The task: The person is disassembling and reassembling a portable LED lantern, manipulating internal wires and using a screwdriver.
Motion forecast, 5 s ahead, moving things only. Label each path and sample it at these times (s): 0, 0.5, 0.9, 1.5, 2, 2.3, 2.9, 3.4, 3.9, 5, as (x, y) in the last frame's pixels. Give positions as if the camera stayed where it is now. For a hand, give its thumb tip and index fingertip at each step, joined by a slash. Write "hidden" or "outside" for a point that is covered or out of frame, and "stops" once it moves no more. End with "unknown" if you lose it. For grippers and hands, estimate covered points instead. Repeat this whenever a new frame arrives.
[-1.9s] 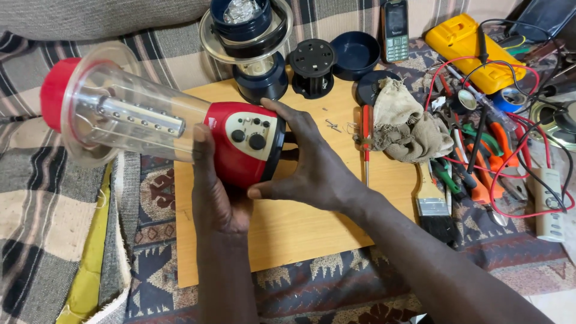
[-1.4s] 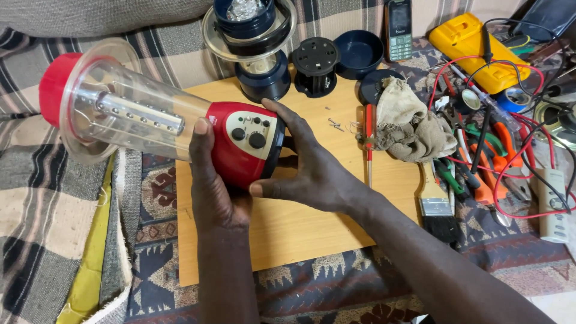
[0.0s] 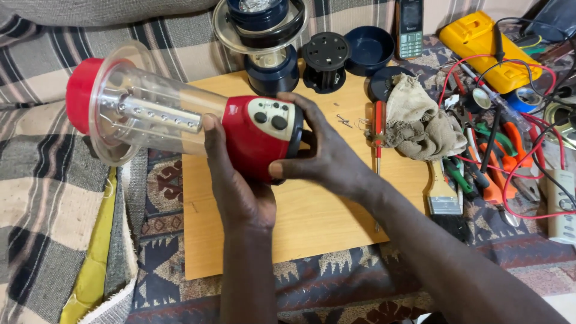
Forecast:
red LED lantern with clear globe: (193, 119) (196, 126) (187, 116) (189, 114) (186, 124) (193, 131) (186, 132) (189, 123) (192, 116) (190, 114)
left hand: (207, 125)/(245, 108) (234, 126)/(244, 104) (234, 109)/(224, 87) (232, 95)/(232, 79) (193, 95)/(228, 89) (203, 93)/(226, 101) (206, 91)/(214, 109) (201, 98)/(228, 93) (190, 96)/(228, 93) (182, 105)/(222, 88)
right hand: (274, 170)/(279, 96) (279, 145)/(287, 86) (275, 138)/(273, 115) (274, 136)/(284, 94) (264, 159)/(280, 100) (270, 146)/(282, 105) (267, 150)/(274, 121) (344, 131)/(346, 123) (340, 125)/(346, 125) (285, 127)/(285, 118)

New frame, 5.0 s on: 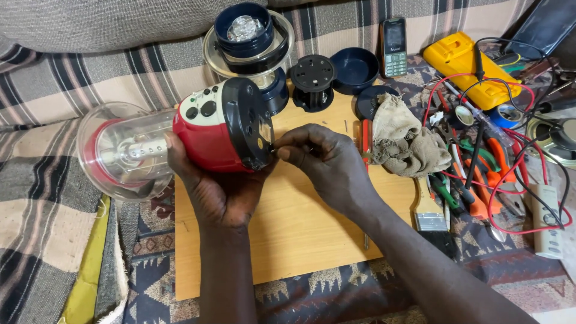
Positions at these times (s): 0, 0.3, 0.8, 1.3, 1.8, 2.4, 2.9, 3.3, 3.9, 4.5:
red LED lantern with clear globe: (183, 137) (185, 137) (184, 137) (181, 137) (172, 140) (161, 144) (133, 147) (130, 148) (130, 152) (136, 153)
red-handled screwdriver: (366, 164) (366, 164) (366, 164) (366, 164) (366, 164) (366, 164) (366, 172) (365, 172) (375, 102) (334, 102)
small metal screw: (273, 149) (272, 149) (269, 147) (269, 148) (260, 146) (233, 145) (212, 144) (212, 140) (215, 144) (225, 141)
left hand: (174, 130)/(215, 110) (174, 127)/(218, 108) (174, 136)/(216, 110) (167, 149)/(220, 102) (159, 153)/(210, 107) (131, 169)/(188, 105) (104, 186)/(154, 104) (103, 185)/(153, 103) (104, 186)/(157, 103) (114, 182)/(167, 105)
right hand: (274, 147)/(275, 138) (274, 146)/(273, 137) (271, 152)/(274, 139) (276, 154)/(273, 145) (276, 161)/(264, 145) (337, 151)/(344, 160) (347, 168)/(366, 171) (355, 180)/(365, 164) (372, 107)/(368, 94) (325, 98)/(321, 87)

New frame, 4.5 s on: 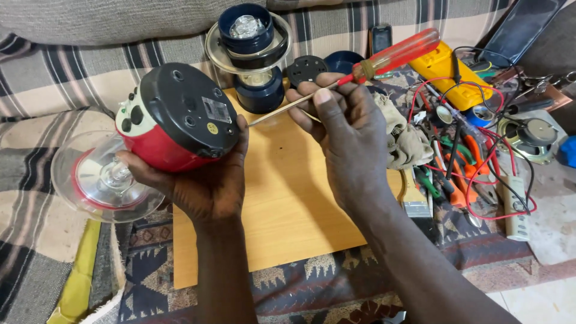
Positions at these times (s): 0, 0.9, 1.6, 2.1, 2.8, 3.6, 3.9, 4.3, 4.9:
red LED lantern with clear globe: (144, 140) (151, 138) (155, 137) (157, 138) (165, 137) (166, 139) (166, 141) (171, 140) (172, 141)
red-handled screwdriver: (345, 80) (340, 86) (342, 89) (341, 88) (351, 98) (348, 96) (345, 101) stops
small metal screw: (229, 131) (243, 130) (245, 131) (248, 129) hidden hidden hidden hidden hidden
left hand: (127, 164)/(172, 96) (137, 155)/(186, 94) (141, 156)/(192, 95) (146, 152)/(189, 95) (154, 147)/(190, 96) (159, 147)/(193, 99) (162, 149)/(194, 101) (166, 141)/(200, 97) (168, 146)/(203, 100)
right hand: (323, 92)/(319, 82) (317, 98)/(313, 86) (315, 101)/(312, 88) (314, 101)/(313, 87) (310, 102)/(312, 100) (298, 106)/(298, 108) (299, 106)/(298, 109) (298, 112)/(298, 106) (291, 112)/(291, 117)

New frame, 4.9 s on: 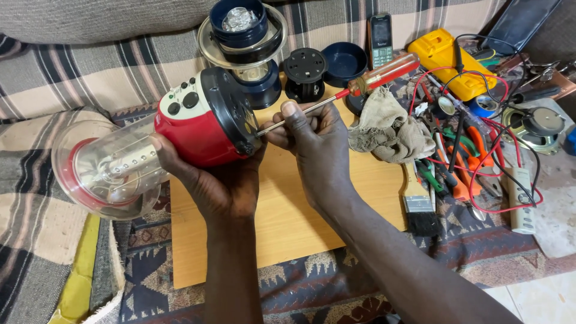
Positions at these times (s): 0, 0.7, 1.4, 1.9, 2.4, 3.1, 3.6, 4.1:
red LED lantern with clear globe: (164, 140) (169, 139) (169, 136) (173, 137) (172, 138) (166, 136) (161, 125) (153, 120)
red-handled screwdriver: (342, 94) (342, 96) (345, 98) (347, 98) (343, 100) (361, 93) (315, 64) (307, 71)
left hand: (159, 145)/(196, 97) (164, 139)/(205, 96) (167, 132)/(206, 90) (175, 134)/(213, 93) (174, 134)/(211, 93) (161, 137)/(190, 98) (178, 125)/(215, 87) (200, 131)/(211, 93)
right hand: (286, 106)/(287, 112) (285, 116)/(286, 115) (291, 116)/(286, 115) (288, 110)/(290, 122) (289, 115)/(288, 116) (303, 105)/(300, 110) (302, 96)/(283, 97) (293, 103)/(277, 99)

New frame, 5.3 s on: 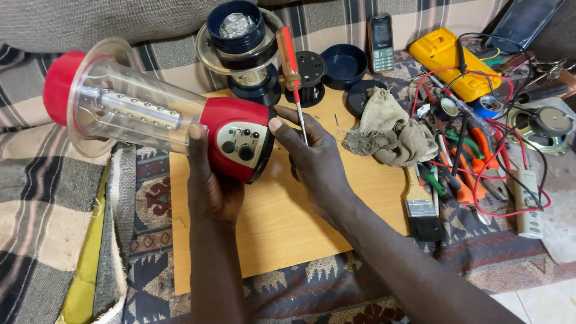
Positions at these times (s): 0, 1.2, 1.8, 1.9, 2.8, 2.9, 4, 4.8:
red LED lantern with clear globe: (171, 119) (161, 126) (160, 130) (162, 130) (170, 130) (171, 130) (204, 128) (195, 128)
red-handled screwdriver: (295, 93) (290, 126) (353, 94) (368, 95) (312, 126) (310, 122) (311, 117) (322, 103)
small metal screw: hidden hidden (326, 141) (326, 141) hidden hidden (278, 122) hidden
left hand: (193, 118)/(220, 110) (148, 136)/(196, 102) (150, 139)/(194, 106) (151, 139)/(195, 104) (162, 134)/(203, 106) (164, 135)/(206, 106) (199, 128)/(246, 107) (185, 116)/(224, 102)
right hand: (273, 125)/(277, 109) (285, 133)/(286, 148) (343, 104)/(341, 100) (355, 104)/(357, 98) (307, 140)/(315, 142) (302, 135)/(301, 136) (279, 126)/(282, 123) (318, 103)/(300, 100)

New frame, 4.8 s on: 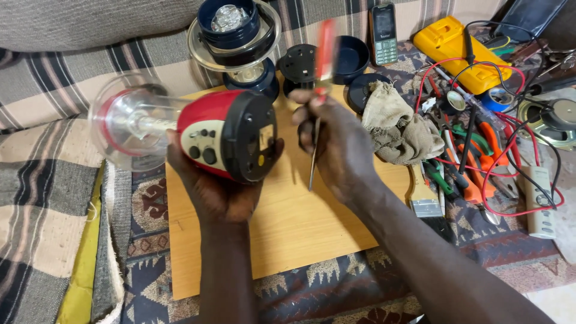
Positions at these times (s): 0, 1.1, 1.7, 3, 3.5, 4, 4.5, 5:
red LED lantern with clear globe: (184, 131) (182, 141) (181, 142) (191, 142) (193, 143) (192, 144) (196, 145) (199, 143)
red-handled screwdriver: (320, 101) (352, 79) (352, 84) (363, 91) (363, 84) (362, 83) (365, 85) (369, 92)
left hand: (172, 118)/(215, 102) (169, 148)/(211, 103) (176, 141)/(214, 106) (200, 138)/(236, 111) (201, 138)/(238, 112) (202, 138)/(238, 114) (207, 137)/(244, 114) (210, 138)/(245, 111)
right hand: (315, 101)/(296, 98) (315, 92)/(317, 79) (318, 93)/(316, 81) (323, 92)/(318, 89) (318, 93)/(311, 83) (310, 94)/(303, 86) (314, 92)/(303, 85) (314, 92)/(300, 100)

